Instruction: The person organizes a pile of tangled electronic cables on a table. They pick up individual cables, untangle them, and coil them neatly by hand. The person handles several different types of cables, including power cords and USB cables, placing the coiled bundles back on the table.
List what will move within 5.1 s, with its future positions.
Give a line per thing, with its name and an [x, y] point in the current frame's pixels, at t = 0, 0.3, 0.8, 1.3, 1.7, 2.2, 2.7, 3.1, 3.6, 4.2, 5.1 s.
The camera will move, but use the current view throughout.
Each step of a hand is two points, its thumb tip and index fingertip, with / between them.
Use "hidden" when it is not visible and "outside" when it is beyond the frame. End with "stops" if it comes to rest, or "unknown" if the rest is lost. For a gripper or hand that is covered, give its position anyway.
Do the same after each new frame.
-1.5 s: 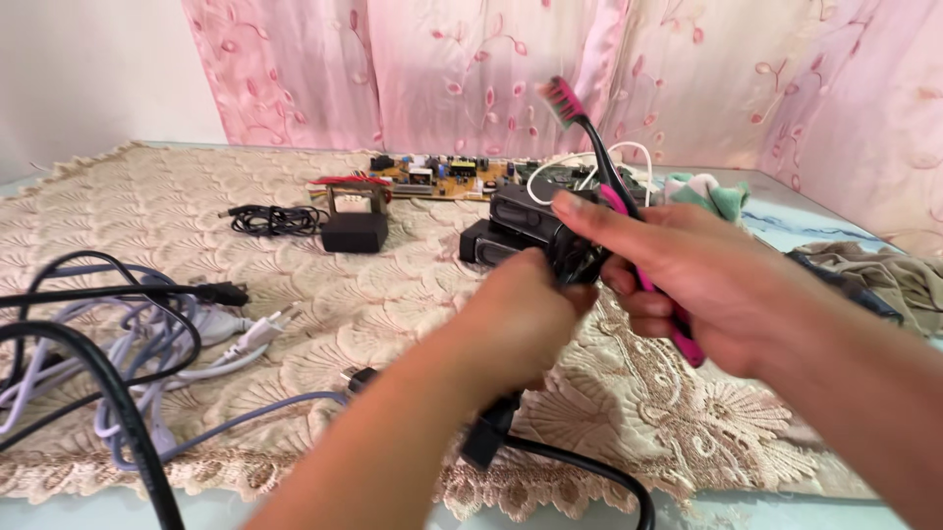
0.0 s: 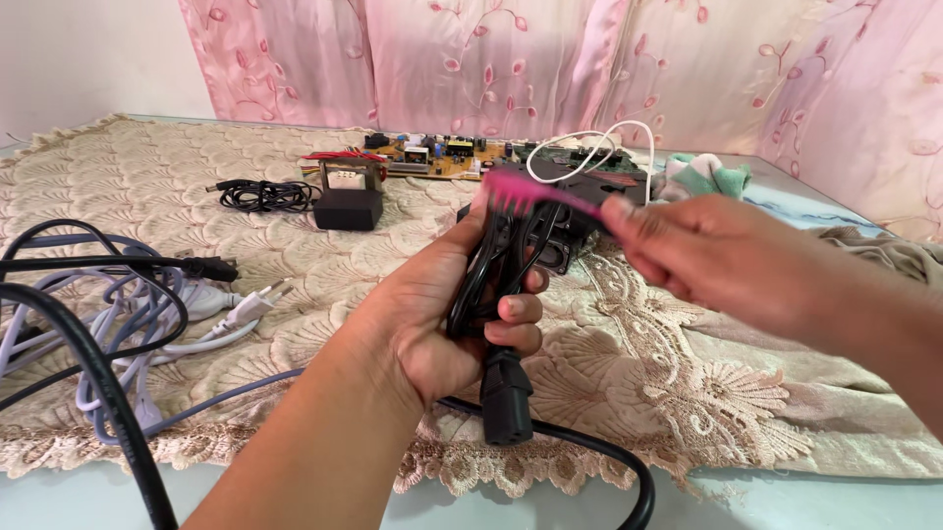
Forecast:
black bundled power cord: [498, 287] [483, 313] [483, 317] [486, 309] [518, 274] [547, 261] [517, 270] [477, 266] [525, 271] stops
pink and black toothbrush: [604, 213] [583, 277] [574, 291] [623, 269] [639, 277] [665, 285] [693, 294] stops
short white cable with plug: [214, 314] [214, 314] [214, 314] [214, 314] [214, 314] [214, 314] [214, 314] [214, 314] [321, 260] [468, 186] [536, 218]
left hand: [478, 185]/[524, 252] [478, 217]/[508, 274] [482, 235]/[514, 289] [466, 235]/[497, 273] [477, 215]/[524, 237] [528, 212]/[550, 229] [481, 280]/[470, 295] [379, 273]/[369, 273] [245, 302]/[254, 304] [418, 108]/[450, 124] [497, 198]/[526, 213]
right hand: [619, 215]/[657, 276] [589, 277]/[637, 330] [591, 301]/[615, 330] [635, 280]/[671, 300] [637, 266]/[645, 268] [551, 248]/[536, 231] [514, 292]/[520, 226] [472, 328]/[480, 283] [478, 333]/[464, 283] [533, 192]/[516, 196] [551, 195]/[547, 216]

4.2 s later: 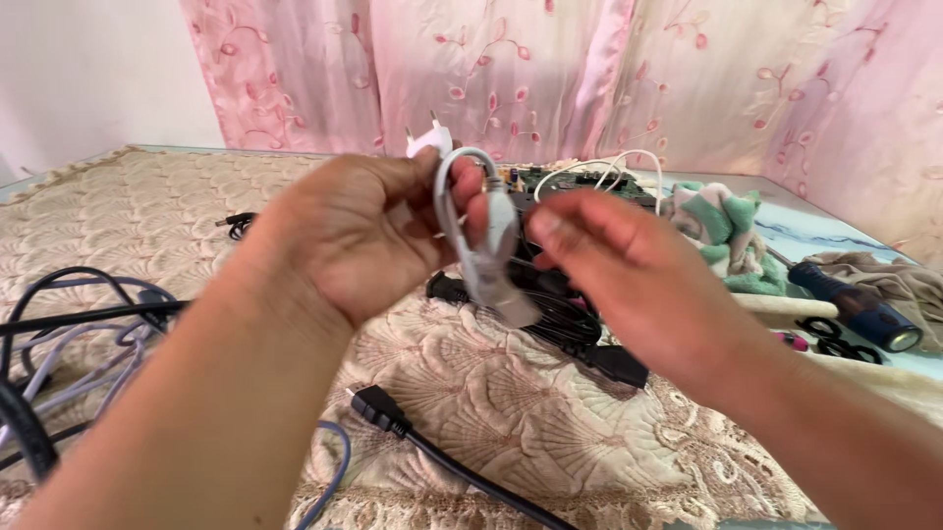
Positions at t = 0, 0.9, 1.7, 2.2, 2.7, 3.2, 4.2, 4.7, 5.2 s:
short white cable with plug: [479, 228] [551, 263] [413, 242] [354, 212] [363, 223] [340, 232] stops
thick black HDMI cable: [494, 489] [494, 489] [494, 489] [494, 489] [494, 489] [494, 489] outside [717, 490] [661, 336]
left hand: [427, 149]/[458, 164] [508, 238]/[539, 253] [406, 227]/[405, 229] [324, 212]/[329, 216] [335, 213]/[338, 220] [461, 297]/[468, 343] [430, 455]/[416, 429] [454, 310]/[461, 283] [496, 187]/[478, 208]
right hand: [545, 232]/[526, 233] [565, 236]/[559, 254] [614, 245]/[585, 283] [536, 346]/[530, 368] [533, 373]/[530, 389] [520, 391]/[529, 399] [528, 421]/[545, 418] [565, 347]/[558, 381] [692, 79]/[645, 103]

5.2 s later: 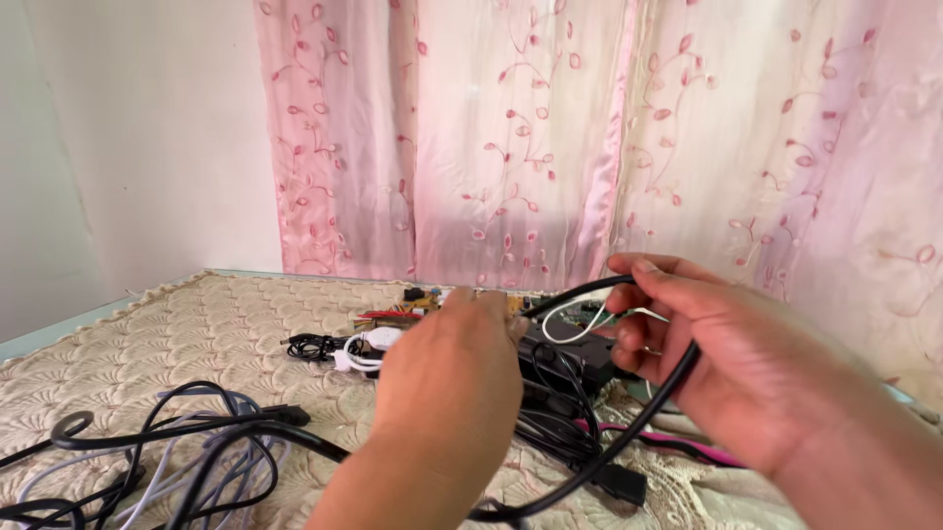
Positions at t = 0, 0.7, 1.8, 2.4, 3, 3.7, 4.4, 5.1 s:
thick black HDMI cable: [619, 442] [634, 481] outside [662, 502] [631, 509] [629, 528] [624, 529] [622, 469]
blue-gray braided USB cable: [236, 464] [236, 464] [236, 464] [236, 464] [236, 464] [236, 464] [324, 392] [264, 475]
left hand: [506, 328]/[494, 340] [572, 399]/[583, 431] [646, 512]/outside outside [538, 528]/[537, 494] [456, 483]/[497, 476] [359, 262]/[371, 276] outside
right hand: [635, 261]/[609, 271] [699, 311]/[663, 329] [744, 378]/[695, 406] [684, 411]/[646, 435] [720, 367]/[702, 402] [701, 361]/[686, 390] [686, 362]/[679, 389] [724, 314]/[702, 347]

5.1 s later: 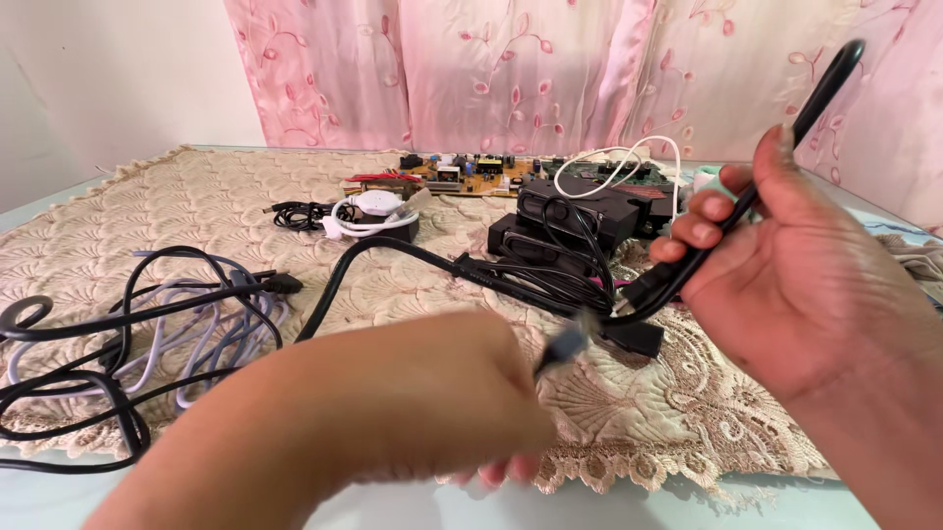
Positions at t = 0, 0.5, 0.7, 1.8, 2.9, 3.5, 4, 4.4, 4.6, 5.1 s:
thick black HDMI cable: [634, 312] [634, 313] [636, 310] [626, 321] [572, 285] [622, 234] [718, 203] [616, 239] [583, 242] [542, 261]
blue-gray braided USB cable: [236, 331] [404, 346] stops
left hand: [542, 437]/[517, 479] [488, 358]/[465, 288] [483, 374]/[485, 281] [498, 102]/[506, 166] [498, 71]/[524, 88] [591, 185]/[582, 211] [402, 243]/[369, 297] [458, 59]/[485, 113] [474, 40]/[519, 102] [565, 68]/[558, 113]
right hand: [777, 130]/[740, 176] [773, 119]/[740, 167] [778, 120]/[744, 168] [638, 175]/[620, 204] [558, 178]/[520, 269] [596, 184]/[576, 204] [689, 127]/[694, 151] [580, 194]/[587, 227] [566, 196]/[548, 229] [529, 217]/[486, 262]

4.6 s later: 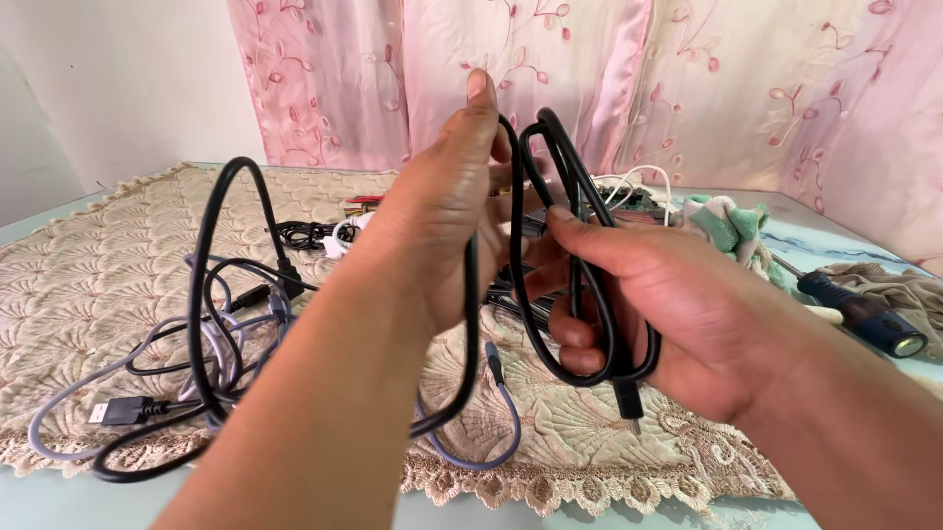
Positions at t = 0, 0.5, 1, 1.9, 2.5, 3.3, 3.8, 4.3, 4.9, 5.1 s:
thick black HDMI cable: [578, 265] [539, 283] [578, 238] [657, 214] [681, 201] [695, 176] [711, 177] stops
left hand: [478, 76]/[518, 132] [562, 104]/[555, 144] [590, 131]/[582, 204] [489, 303]/[468, 278] [431, 245]/[383, 221] [293, 166]/[240, 106] [405, 248]/[369, 259] [331, 217]/[356, 244] [261, 238]/[212, 324] [374, 207]/[376, 259]
right hand: [562, 221]/[544, 252] [527, 241]/[485, 284] [534, 241]/[531, 266] [618, 182]/[626, 229] [643, 166]/[635, 208] [655, 143]/[650, 192] [673, 139]/[663, 194] [679, 142]/[673, 203] [676, 143]/[669, 200] [676, 140]/[668, 197]

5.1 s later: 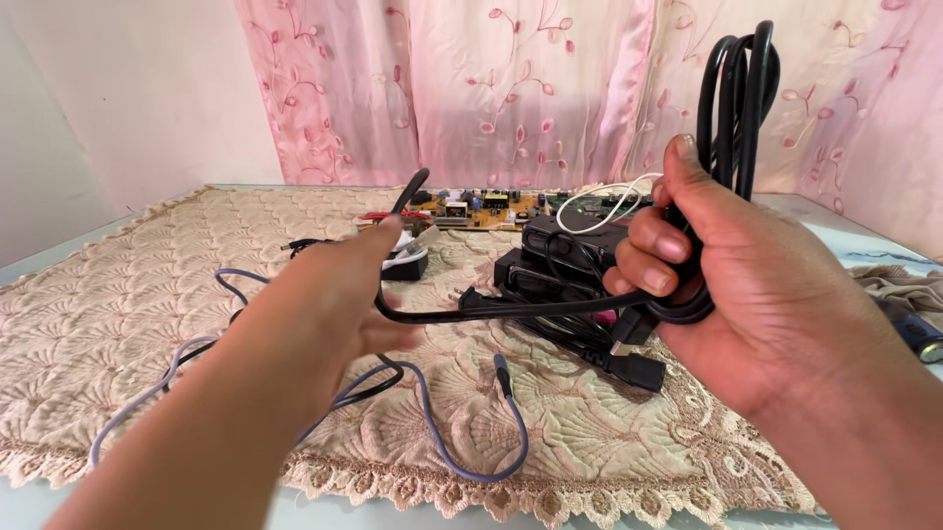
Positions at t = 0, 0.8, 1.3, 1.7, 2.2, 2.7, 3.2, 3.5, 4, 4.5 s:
thick black HDMI cable: [719, 184] [622, 239] [569, 255] [577, 266] [535, 255] [549, 267] [569, 326] [534, 311] [515, 293] [511, 286]
left hand: [382, 223]/[386, 274] [484, 86]/[482, 104] [511, 96]/[507, 120] [583, 157]/[586, 186] [526, 153]/[520, 169] [534, 164]/[523, 182] [534, 181]/[557, 186] [526, 201]/[550, 210] [515, 197]/[505, 221] [514, 186]/[506, 205]
right hand: [678, 148]/[672, 205] [591, 237]/[608, 286] [530, 344]/[573, 339] [535, 330]/[542, 332] [557, 293]/[588, 259] [763, 4]/[707, 30] [437, 82]/[343, 136] [489, 160]/[497, 147] [377, 427]/[334, 388] outside

